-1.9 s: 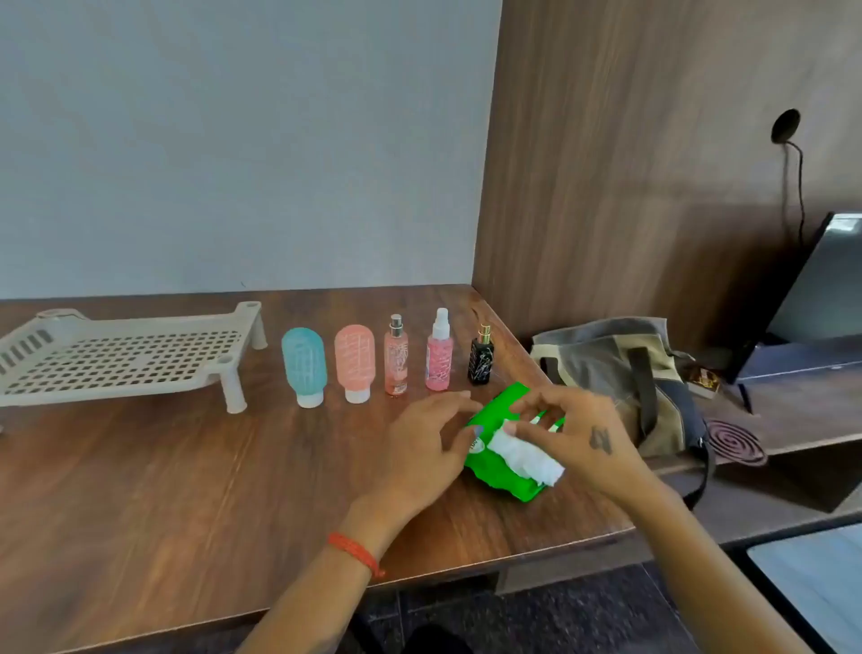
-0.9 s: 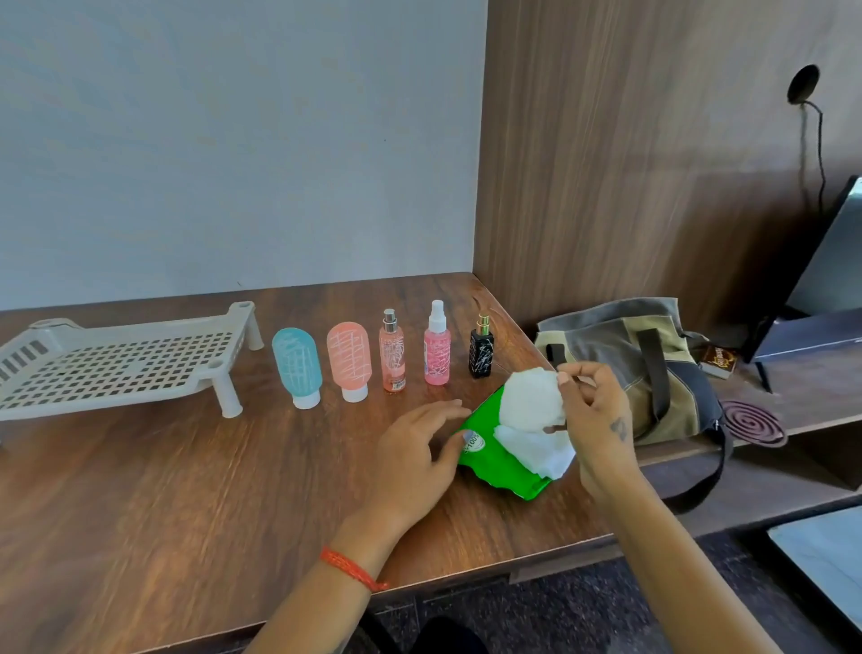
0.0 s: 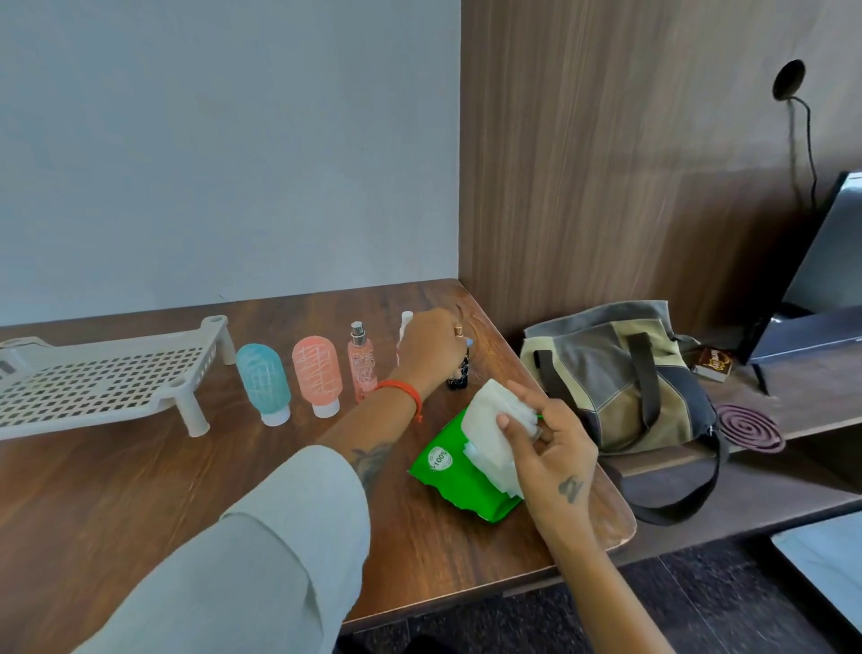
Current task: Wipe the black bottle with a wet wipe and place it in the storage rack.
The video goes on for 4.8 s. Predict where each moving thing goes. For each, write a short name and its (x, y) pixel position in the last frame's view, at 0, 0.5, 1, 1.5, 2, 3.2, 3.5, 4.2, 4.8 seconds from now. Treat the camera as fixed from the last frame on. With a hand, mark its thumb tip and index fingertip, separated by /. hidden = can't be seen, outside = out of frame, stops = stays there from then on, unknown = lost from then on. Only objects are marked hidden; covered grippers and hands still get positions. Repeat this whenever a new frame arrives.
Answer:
black perfume bottle with gold sprayer: (459, 367) (425, 398) (339, 457) (336, 439) (322, 434) stops
white wet wipe: (496, 421) (491, 426) (449, 420) (339, 395) (335, 411) (345, 409) (313, 423) (311, 435) (310, 439)
left hand: (464, 336)/(456, 352) (433, 363)/(423, 357) (345, 418)/(341, 409) (334, 401)/(332, 399) (324, 395)/(326, 397) stops
right hand: (505, 411)/(509, 383) (507, 416)/(502, 402) (477, 411)/(465, 398) (356, 406)/(351, 385) (359, 415)/(345, 399) (361, 420)/(351, 402) (331, 432)/(324, 417) (335, 445)/(317, 433) (335, 447)/(320, 435)

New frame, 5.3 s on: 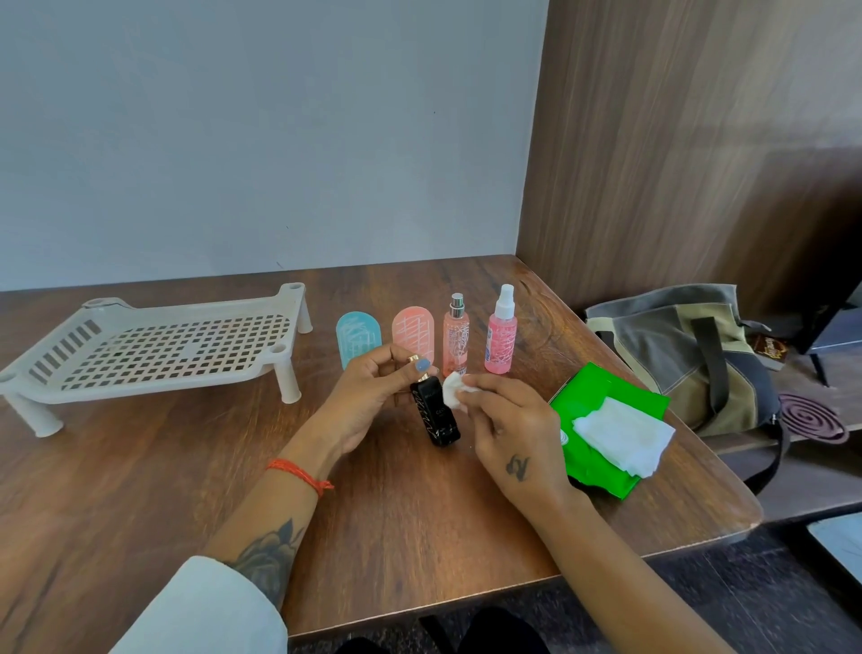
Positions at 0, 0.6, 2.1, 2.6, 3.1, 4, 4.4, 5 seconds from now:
white wet wipe: (455, 390) (451, 408) (458, 382) (431, 390) (437, 392) (429, 403) (458, 381) (457, 382)
right hand: (472, 402)/(460, 389) (467, 422)/(454, 415) (480, 388)/(458, 362) (449, 402)/(429, 372) (450, 403)/(438, 379) (443, 414)/(431, 396) (469, 392)/(458, 376) (470, 390)/(458, 375)

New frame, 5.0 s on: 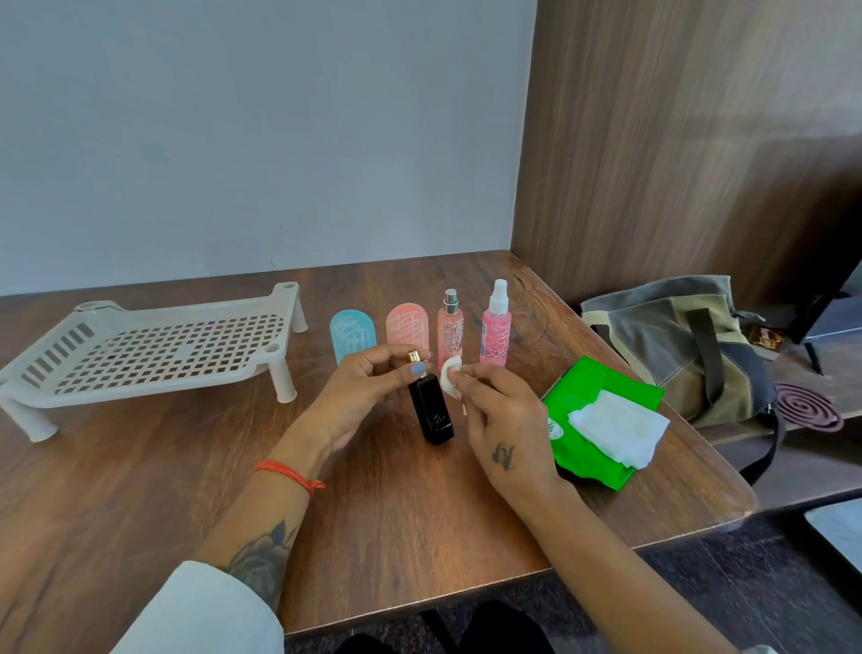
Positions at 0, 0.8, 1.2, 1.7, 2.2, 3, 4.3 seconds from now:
white wet wipe: (451, 378) (449, 384) (429, 417) (426, 428) (460, 389) (434, 379) (423, 396)
right hand: (464, 386)/(452, 370) (461, 397)/(453, 385) (441, 424)/(432, 418) (442, 431)/(433, 430) (466, 393)/(465, 390) (456, 389)/(435, 367) (446, 407)/(430, 389)

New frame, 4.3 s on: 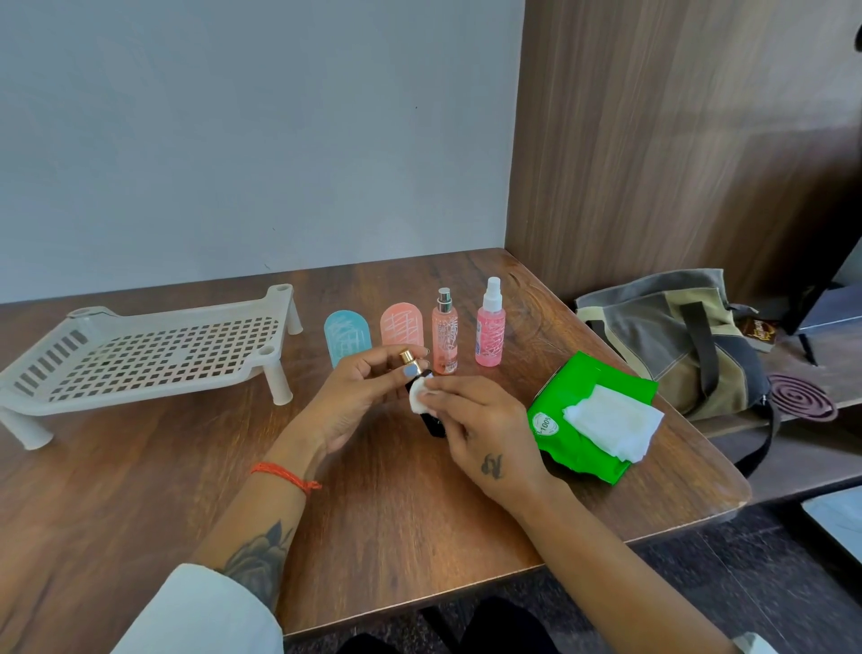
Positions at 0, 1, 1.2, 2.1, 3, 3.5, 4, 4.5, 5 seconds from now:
white wet wipe: (419, 395) (442, 394) (428, 400) (427, 419) (433, 382) (421, 382) (439, 375) (442, 385) (424, 400)
right hand: (442, 405)/(425, 388) (460, 407)/(443, 395) (450, 410)/(437, 402) (453, 426)/(434, 427) (455, 400)/(436, 372) (450, 400)/(426, 370) (457, 389)/(443, 365) (455, 401)/(441, 384) (447, 411)/(428, 399)

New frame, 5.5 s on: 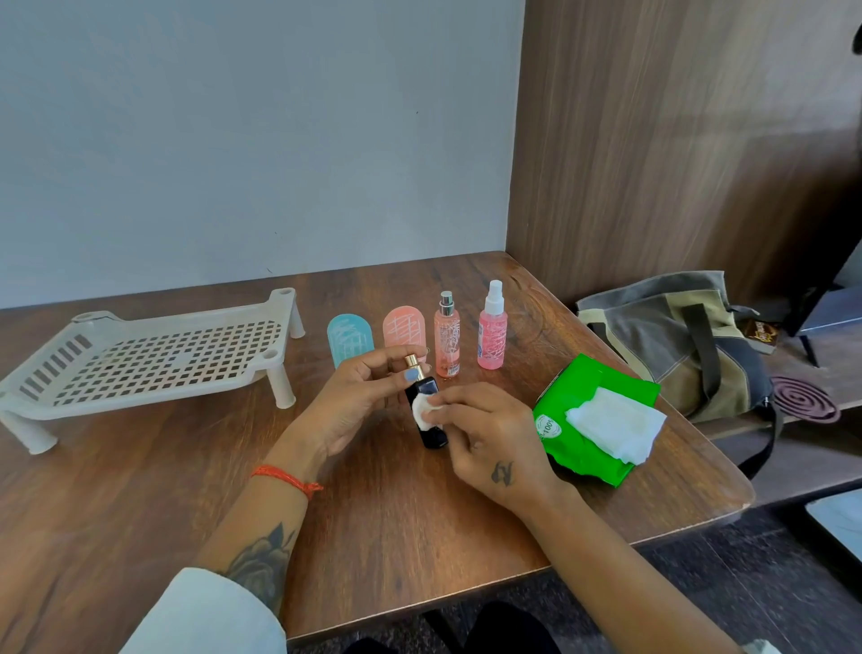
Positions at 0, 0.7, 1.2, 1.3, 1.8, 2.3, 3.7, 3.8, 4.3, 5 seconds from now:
black perfume bottle with gold sprayer: (427, 409) (424, 406) (427, 406) (427, 405) (425, 406) (426, 407) (417, 369) (417, 366) (405, 367) (414, 406)
white wet wipe: (424, 411) (426, 419) (450, 404) (439, 405) (441, 446) (448, 383) (458, 413) (445, 417) (458, 410) (406, 359)
left hand: (417, 372)/(426, 351) (414, 371)/(424, 349) (415, 372)/(425, 348) (416, 371)/(426, 347) (418, 372)/(424, 353) (417, 371)/(427, 351) (391, 339)/(399, 321) (386, 335)/(395, 318) (384, 337)/(392, 317) (421, 383)/(425, 344)
right hand: (447, 416)/(428, 410) (450, 424)/(434, 424) (467, 410)/(457, 412) (460, 413)/(446, 409) (459, 436)/(457, 451) (458, 386)/(452, 363) (460, 403)/(456, 387) (446, 406)/(446, 389) (454, 395)/(456, 380) (423, 392)/(415, 376)

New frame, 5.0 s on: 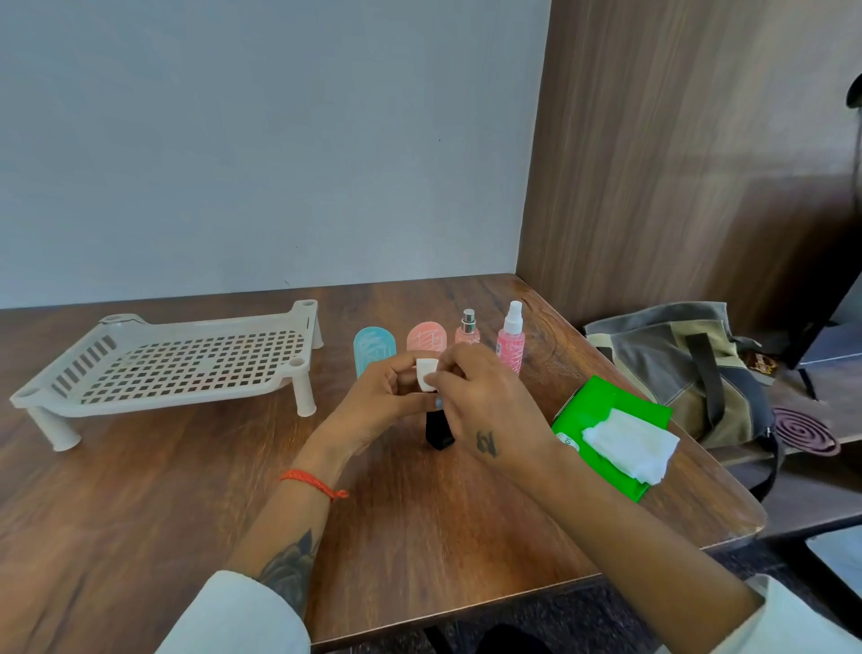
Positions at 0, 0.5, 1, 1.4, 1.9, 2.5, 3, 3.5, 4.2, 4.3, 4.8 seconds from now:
black perfume bottle with gold sprayer: (438, 418) (443, 419) (443, 418) (445, 419) (444, 414) (443, 415) (389, 353) (285, 320) (279, 337) stops
white wet wipe: (427, 373) (450, 388) (433, 387) (460, 381) (468, 424) (479, 432) (479, 432) (479, 432) (479, 432) (479, 432) hidden
left hand: (446, 397)/(451, 359) (448, 411)/(454, 358) (447, 411)/(446, 351) (448, 413)/(449, 354) (445, 409)/(447, 353) (435, 382)/(430, 336) (307, 284)/(309, 271) (232, 289)/(254, 292) (235, 298)/(261, 305) (233, 298)/(259, 302) (227, 294)/(255, 299)
right hand: (446, 405)/(440, 389) (485, 411)/(465, 398) (445, 374)/(420, 376) (462, 369)/(451, 357) (483, 418)/(470, 410) (437, 396)/(427, 372) (387, 318)/(388, 306) (282, 292)/(281, 280) (272, 307)/(270, 296) (268, 310)/(269, 295) (264, 309)/(263, 297)

